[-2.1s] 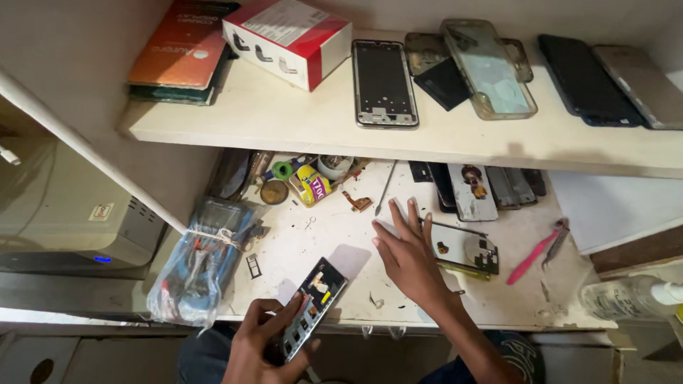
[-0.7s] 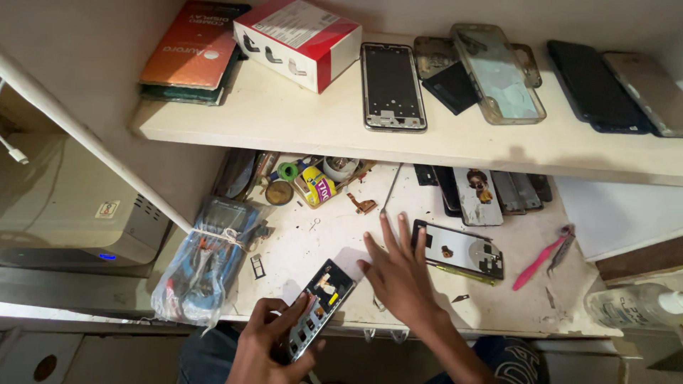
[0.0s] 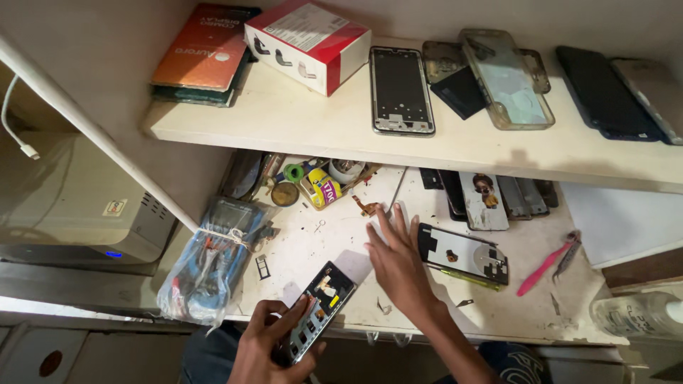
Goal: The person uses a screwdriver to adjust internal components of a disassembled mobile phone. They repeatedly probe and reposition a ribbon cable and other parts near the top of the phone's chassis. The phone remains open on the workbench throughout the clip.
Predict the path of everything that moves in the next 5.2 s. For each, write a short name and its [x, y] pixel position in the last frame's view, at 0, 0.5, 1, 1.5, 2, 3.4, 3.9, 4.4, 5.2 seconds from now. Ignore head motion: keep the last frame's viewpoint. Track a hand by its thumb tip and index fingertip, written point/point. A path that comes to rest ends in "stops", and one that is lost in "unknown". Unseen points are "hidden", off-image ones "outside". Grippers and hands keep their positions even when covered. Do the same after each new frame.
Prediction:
opened phone chassis with orange ribbon cable: [318, 311] [358, 290] [367, 284] [357, 289] [371, 294] [403, 323] [383, 337] [387, 350] [392, 347]
yellow-green precision screwdriver: [464, 276] [464, 276] [464, 276] [464, 276] [464, 276] [464, 276] [464, 276] [468, 277] [514, 382]
left hand: [316, 351]/[307, 296] [367, 322]/[346, 271] [377, 312]/[359, 272] [343, 343]/[323, 275] [372, 348]/[330, 287] [380, 314]/[366, 297] [361, 325]/[346, 306] [364, 329]/[372, 337] [367, 325]/[369, 342]
right hand: [366, 248]/[366, 226] [426, 260]/[429, 252] [476, 311]/[487, 291] [465, 305]/[472, 294] [398, 303]/[388, 293] [432, 337]/[417, 316] [480, 297]/[490, 284] [489, 291]/[489, 281] outside

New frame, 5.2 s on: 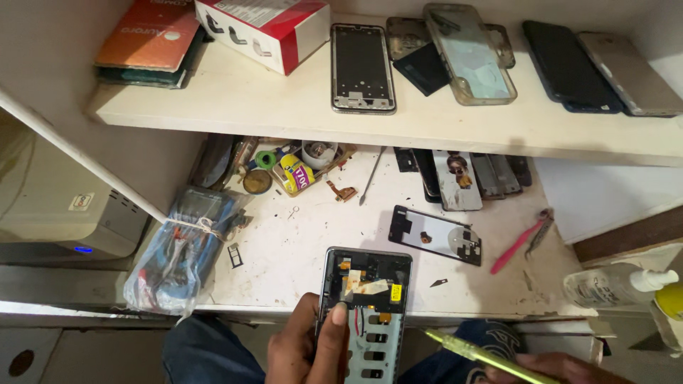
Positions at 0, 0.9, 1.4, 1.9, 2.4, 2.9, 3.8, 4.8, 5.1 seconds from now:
opened phone chassis with orange ribbon cable: [363, 329] [358, 335] [372, 341] [371, 344] [360, 341] [362, 339] [375, 344] stops
yellow-green precision screwdriver: [486, 356] [435, 352] [437, 362] [440, 360] [442, 364] [437, 366] [406, 360] stops
left hand: [337, 307]/[341, 325] [341, 319]/[335, 317] [357, 327]/[355, 317] [349, 331]/[340, 305] [329, 316]/[332, 320] [332, 317]/[341, 331] [354, 329]/[349, 314] [356, 331]/[354, 304] [355, 331]/[349, 303]
right hand: [508, 365]/[487, 362] [459, 358]/[451, 361] [466, 363]/[457, 364] [460, 365]/[452, 365] [450, 363]/[447, 360] [448, 370]/[447, 365] [443, 370]/[446, 366] [428, 376]/[435, 368] [420, 379]/[426, 370]

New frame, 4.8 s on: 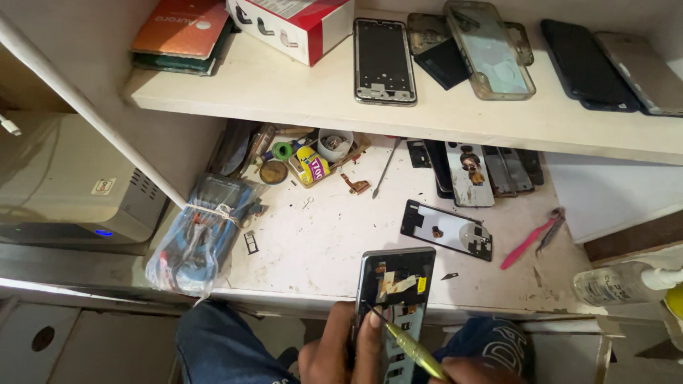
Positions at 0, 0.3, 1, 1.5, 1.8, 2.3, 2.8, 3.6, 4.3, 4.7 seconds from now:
opened phone chassis with orange ribbon cable: [390, 325] [388, 326] [395, 333] [391, 329] [393, 331] [381, 304] [379, 282] [379, 274] stops
yellow-green precision screwdriver: [413, 349] [411, 350] [431, 355] [422, 354] [429, 354] [404, 308] [405, 272] hidden hidden hidden
left hand: [370, 317]/[367, 291] [368, 317]/[363, 290] [378, 330]/[368, 302] [373, 326]/[368, 305] [376, 326]/[369, 296] [365, 295]/[368, 286] [371, 264]/[366, 273] [368, 254]/[364, 264] stops
right hand: [434, 370]/[440, 363] [426, 373]/[432, 365] [452, 379]/[465, 349] [450, 366]/[466, 344] [449, 357]/[464, 340] [418, 318]/[428, 308] [399, 265]/[406, 266] [381, 230]/[395, 236] [385, 237]/[396, 233] [384, 234]/[391, 226]

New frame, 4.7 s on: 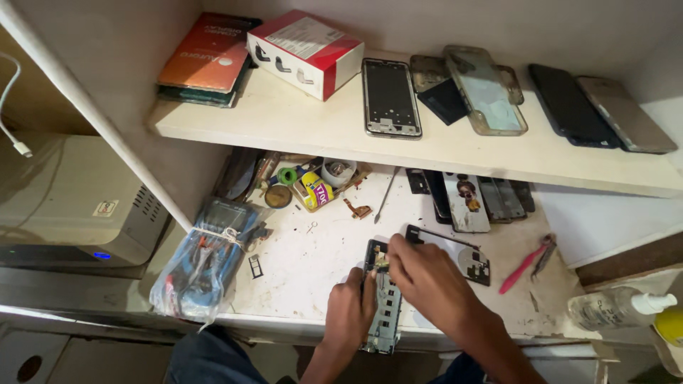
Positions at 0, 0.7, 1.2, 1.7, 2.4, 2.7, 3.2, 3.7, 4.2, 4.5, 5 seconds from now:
opened phone chassis with orange ribbon cable: [382, 298] [381, 299] [380, 299] [381, 298] [381, 298] [381, 298] [381, 298] [342, 266] [322, 243] [326, 242] [298, 220]
yellow-green precision screwdriver: hidden [386, 264] [394, 265] [396, 262] [399, 265] [396, 263] [401, 264] [459, 279] [468, 303] [452, 305] [445, 316]
left hand: [371, 276]/[365, 288] [372, 277]/[366, 288] [371, 278]/[367, 290] [372, 275]/[365, 288] [373, 276]/[367, 290] [374, 277]/[369, 286] [373, 275]/[369, 290] [342, 265]/[337, 258] [312, 268]/[327, 234] [316, 266]/[332, 234] [292, 231]/[303, 210]
right hand: [388, 259]/[394, 250] [386, 272]/[375, 237] [386, 275]/[396, 256] [396, 271]/[397, 254] [396, 272]/[401, 259] [393, 268]/[400, 257] [402, 266]/[408, 259] [458, 287]/[461, 278] [472, 315]/[477, 306] [458, 322]/[463, 313] [450, 329]/[454, 319]

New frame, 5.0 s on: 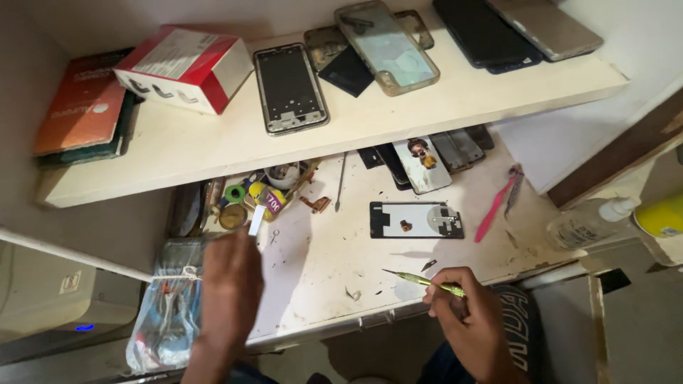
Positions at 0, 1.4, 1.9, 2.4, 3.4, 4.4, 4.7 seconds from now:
opened phone chassis with orange ribbon cable: [252, 237] [359, 336] [359, 340] [359, 341] [361, 339] stops
yellow-green precision screwdriver: [427, 282] [410, 303] [409, 301] [404, 302] [408, 301] stops
left hand: [250, 249]/[253, 226] [336, 323]/[339, 315] [337, 325]/[338, 309] [336, 324]/[339, 309] [339, 322]/[346, 316] [340, 320]/[349, 312] [341, 318]/[351, 309]
right hand: [435, 293]/[436, 282] [391, 305]/[378, 294] [393, 309]/[383, 295] [390, 309]/[382, 296] [393, 309]/[387, 294] stops

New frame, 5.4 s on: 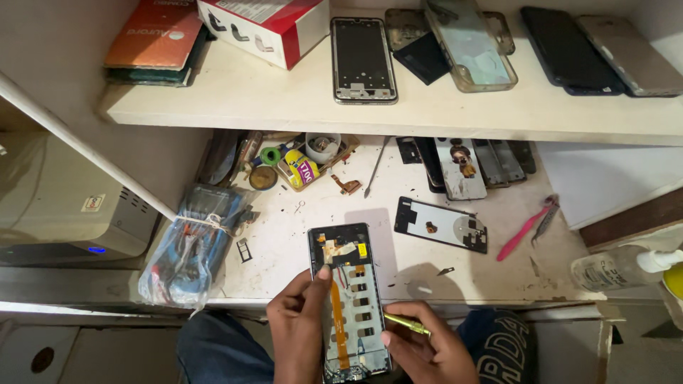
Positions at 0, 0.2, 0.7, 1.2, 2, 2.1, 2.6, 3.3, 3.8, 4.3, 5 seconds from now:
opened phone chassis with orange ribbon cable: [350, 303] [349, 301] [324, 299] [323, 325] [333, 323] [331, 323] [336, 314] [349, 301] [352, 304] [357, 310] [376, 323]
yellow-green precision screwdriver: [403, 321] [402, 324] [393, 324] [423, 303] [407, 266] [407, 266] [395, 275] [395, 275] [395, 284] [411, 266] [408, 255]
left hand: [324, 272]/[335, 274] [324, 270]/[339, 271] [296, 269]/[312, 273] [301, 306]/[304, 306] [313, 311]/[315, 307] [312, 311]/[314, 307] [316, 301]/[317, 296] [329, 281]/[338, 280] [333, 280]/[343, 281] [341, 289]/[347, 283] [360, 304]/[364, 292]
right hand: [387, 337]/[387, 313] [385, 350]/[385, 314] [390, 336]/[384, 321] [427, 316]/[434, 313] [412, 283]/[417, 271] [410, 285]/[416, 273] [394, 309]/[384, 317] [392, 328]/[384, 318] [402, 308]/[418, 298] [410, 289]/[431, 288] [389, 306]/[408, 258]

